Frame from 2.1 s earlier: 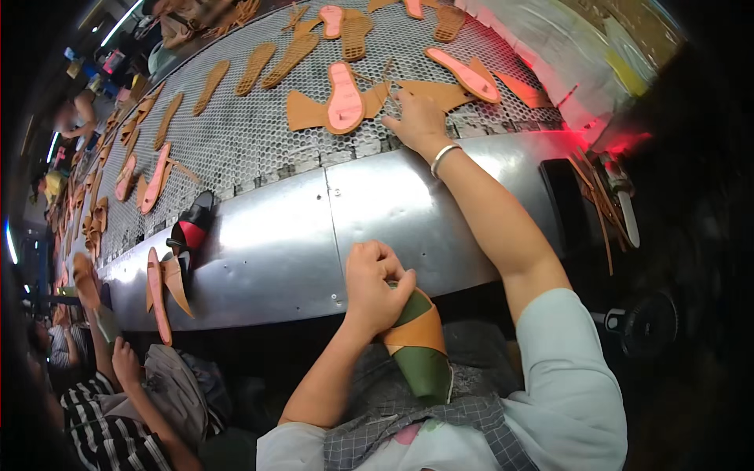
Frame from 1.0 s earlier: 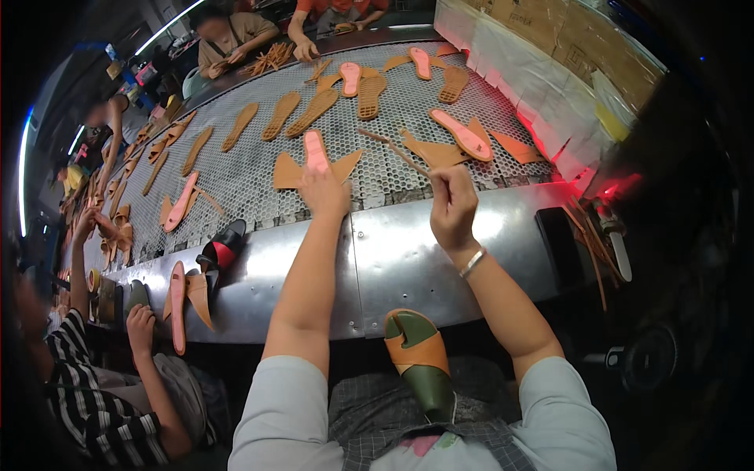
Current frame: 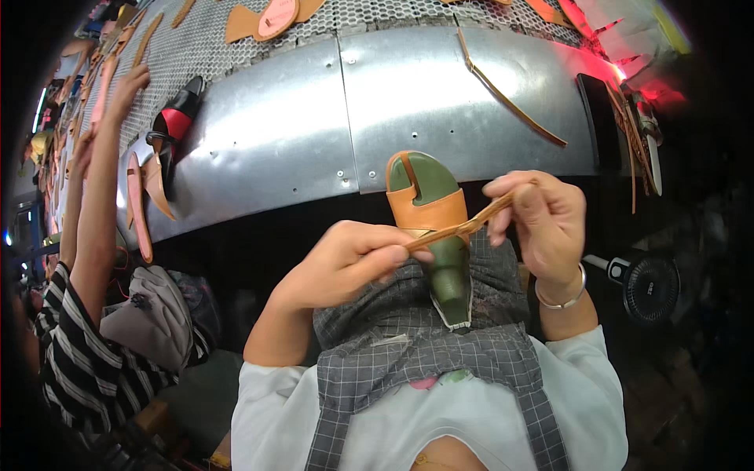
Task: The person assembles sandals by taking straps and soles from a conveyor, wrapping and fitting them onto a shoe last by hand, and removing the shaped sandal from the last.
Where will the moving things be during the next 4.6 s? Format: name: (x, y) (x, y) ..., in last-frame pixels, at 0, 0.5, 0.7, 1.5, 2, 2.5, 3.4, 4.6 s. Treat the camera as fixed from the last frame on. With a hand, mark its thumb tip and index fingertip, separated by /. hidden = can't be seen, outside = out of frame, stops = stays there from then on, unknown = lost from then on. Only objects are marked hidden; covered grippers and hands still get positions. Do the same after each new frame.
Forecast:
green shoe last: (438, 241) (444, 241) (452, 239) (414, 266) (379, 289) (325, 241) hidden (414, 243)
tan sandal with pink underside: (429, 212) (435, 219) (442, 220) (517, 266) (377, 266) (386, 270) (420, 243) (234, 142)
thin tan strap: (459, 228) (446, 263) (453, 265) (485, 322) (396, 299) (408, 287) (427, 270) (228, 122)
left hand: (407, 256)/(421, 267) (406, 252)/(405, 258) (415, 255)/(411, 259) (453, 308)/(450, 263) (293, 229)/(344, 188) (287, 216)/(368, 174) (407, 250)/(369, 192) (240, 153)/(250, 115)
right hand: (520, 196)/(480, 196) (471, 232)/(456, 234) (463, 239)/(446, 235) (468, 254)/(448, 270) (436, 275)/(439, 279) (412, 307)/(389, 246) (437, 223)/(430, 194) (467, 310)/(439, 221)

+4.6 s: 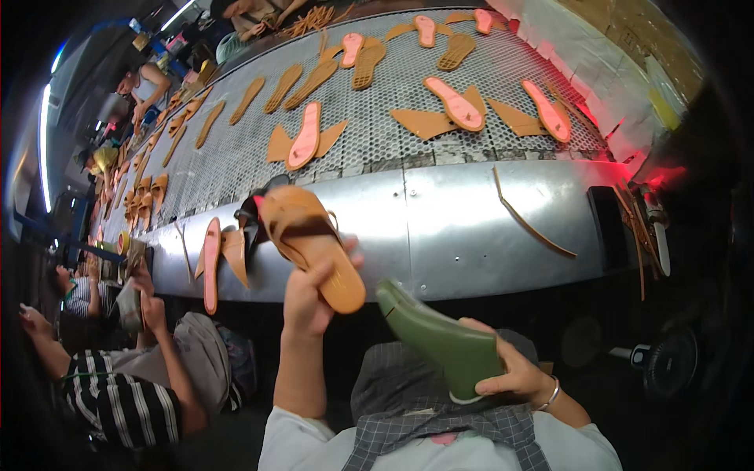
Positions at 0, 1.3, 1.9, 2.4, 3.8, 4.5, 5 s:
green shoe last: (442, 341) (487, 232) (495, 261) (477, 315) (505, 336) (522, 345) (556, 337)
tan sandal with pink underside: (309, 245) hidden (253, 145) stops
tan sandal with pink underside: (454, 104) (390, 78) (346, 295) (442, 297) (498, 316) (508, 334) (533, 356)
left hand: (321, 260)/(327, 230) (344, 115)/(348, 97) (317, 267)/(338, 239) (387, 260)/(432, 244) (451, 300)/(464, 313) (487, 313)/(490, 317) (526, 361)/(539, 298)
right hand: (477, 391)/(462, 326) (540, 139)/(547, 123) (522, 317)/(530, 269) (488, 377)/(475, 343) (550, 303)/(541, 309) (536, 317)/(518, 318) (528, 334)/(515, 336)

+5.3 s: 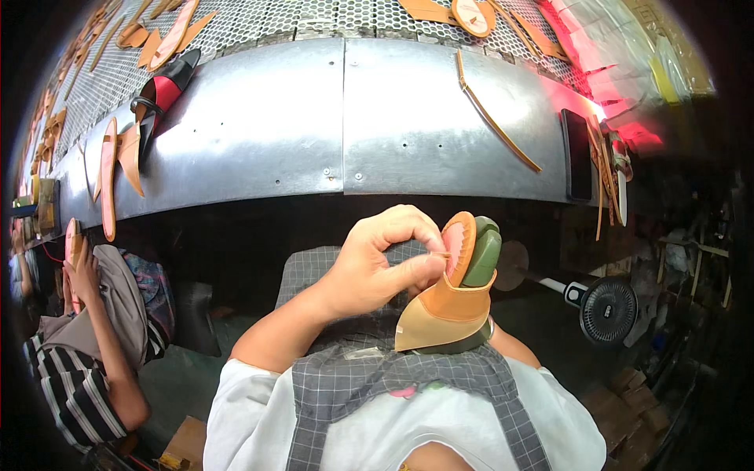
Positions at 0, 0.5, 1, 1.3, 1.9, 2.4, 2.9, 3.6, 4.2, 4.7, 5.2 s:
green shoe last: (478, 265) (491, 294) (478, 317) (473, 346) (378, 286) (374, 331) (373, 325) (413, 268) (420, 257) (411, 255) (454, 321)
thin tan strap: (490, 120) (490, 120) (490, 120) (490, 120) (490, 120) (490, 120) (490, 120) (488, 109) (463, 261) (415, 273) (455, 303)
tan sandal with pink underside: (451, 294) (451, 309) (476, 279) (484, 296) (389, 285) (397, 331) (368, 291) (414, 235) (415, 230) (406, 230) (474, 252)
left hand: (438, 274)/(434, 247) (454, 277)/(463, 222) (418, 323)/(410, 339) (423, 335)/(408, 342) (378, 226)/(373, 200) (369, 321)/(372, 301) (306, 219)/(323, 234) (423, 173)/(409, 167) (356, 288)/(374, 284) (384, 263)/(382, 268) (425, 309)/(420, 305)
right hand: (439, 266)/(420, 267) (449, 263)/(421, 294) (465, 265)/(449, 272) (483, 272)/(463, 281) (429, 265)/(432, 283) (405, 320)/(445, 314) (428, 323)/(439, 324) (481, 130)/(484, 127) (581, 216)/(518, 217) (444, 250)/(423, 244) (463, 252)/(436, 267)

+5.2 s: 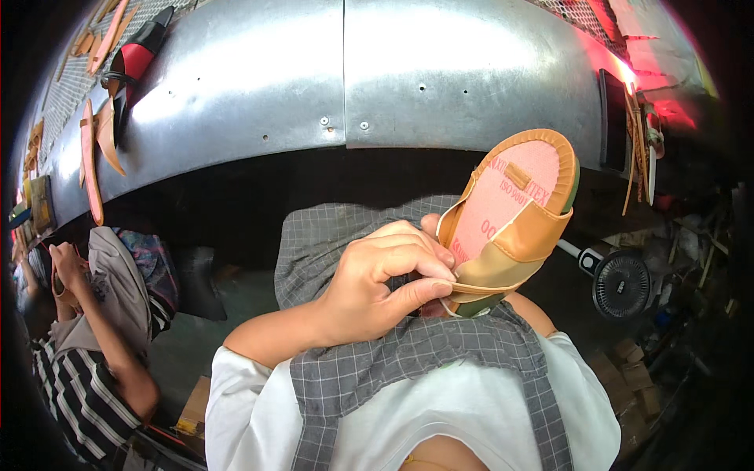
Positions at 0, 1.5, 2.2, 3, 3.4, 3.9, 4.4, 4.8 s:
green shoe last: (477, 303) (372, 301) hidden hidden (398, 214) (405, 252) (548, 88) (555, 90)
thin tan strap: (483, 288) (388, 303) (419, 257) (408, 245) (398, 230) (200, 34) hidden hidden
tan sandal with pink underside: (507, 224) (356, 254) (411, 209) (398, 205) (349, 185) (188, 88) outside outside
black and red sandal: (133, 62) (133, 62) (133, 62) (133, 62) (133, 62) (133, 62) (133, 62) (167, 90)
left hand: (447, 291)/(440, 286) (234, 230)/(297, 207) (383, 208)/(366, 138) (393, 225)/(332, 156) (416, 277)/(379, 183) (218, 78)/(228, 31) (137, 8)/(105, 29) (179, 116)/(135, 100)
right hand: (492, 221)/(459, 235) (415, 277)/(425, 275) (462, 176)/(417, 164) (410, 214)/(423, 160) (414, 289)/(431, 215) (455, 330)/(407, 248) (548, 164)/(580, 113) (555, 158)/(580, 112)

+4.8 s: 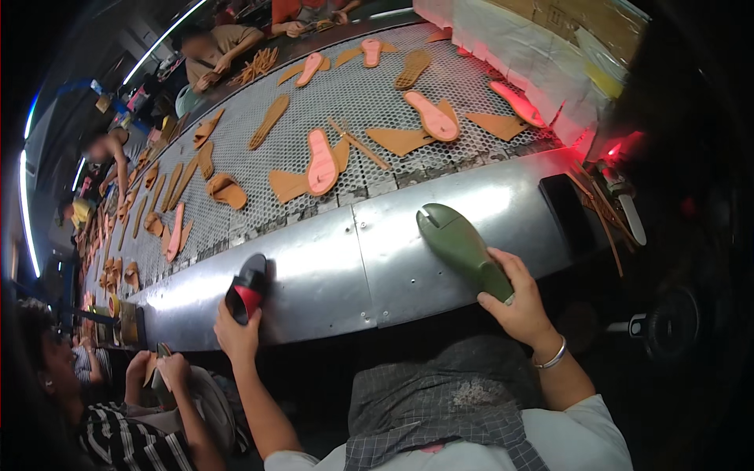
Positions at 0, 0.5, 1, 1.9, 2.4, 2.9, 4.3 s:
green shoe last: (465, 251) (459, 245) (459, 245) (459, 245) (468, 236) (452, 332) (460, 309)
tan sandal with pink underside: (430, 117) (430, 117) (435, 89) (457, 362) (354, 317) (382, 295) (431, 274)
black and red sandal: (246, 297) (304, 277) stops
left hand: (257, 313)/(225, 297) (361, 215)/(340, 180) (376, 171)/(362, 152) (427, 356)/(427, 336) (293, 320)/(332, 268) (331, 280)/(370, 247) (425, 292)/(471, 276)
right hand: (485, 297)/(493, 252) (442, 170)/(448, 156) (471, 121)/(465, 118) (457, 359)/(463, 359) (487, 277)/(494, 232) (490, 370)/(473, 334) (501, 326)/(499, 321)

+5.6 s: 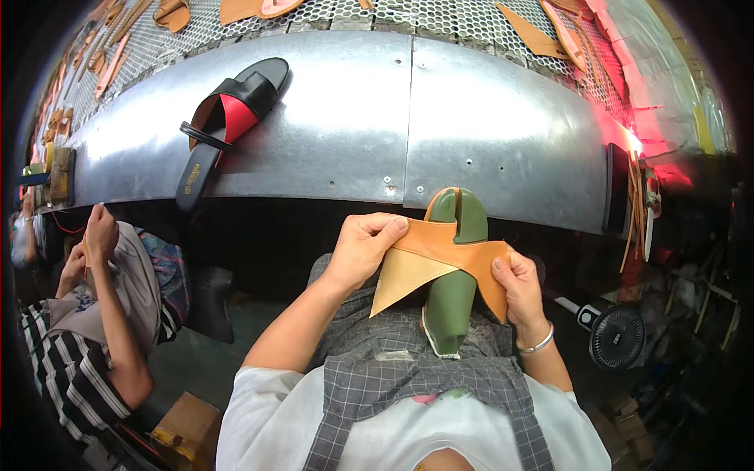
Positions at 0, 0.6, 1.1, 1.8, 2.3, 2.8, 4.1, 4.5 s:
green shoe last: (454, 273) (488, 304) (536, 306) (507, 358) (504, 352) (501, 322) (416, 339) (397, 348)
tan sandal with pink underside: (442, 250) (470, 299) (497, 323) (514, 310) (514, 315) (508, 279) (433, 342) (407, 317)
left hand: (405, 222)/(415, 227) (461, 277)/(458, 281) (512, 339)/(525, 263) (490, 283)/(487, 273) (457, 343)/(437, 354) (470, 296)/(473, 242) (425, 302)/(425, 292) (347, 249)/(358, 252)
right hand: (495, 260)/(485, 262) (503, 269)/(481, 260) (479, 287)/(464, 288) (514, 287)/(488, 294) (522, 296)/(504, 296) (494, 295)/(477, 295) (433, 325)/(457, 339) (460, 342)/(462, 349)

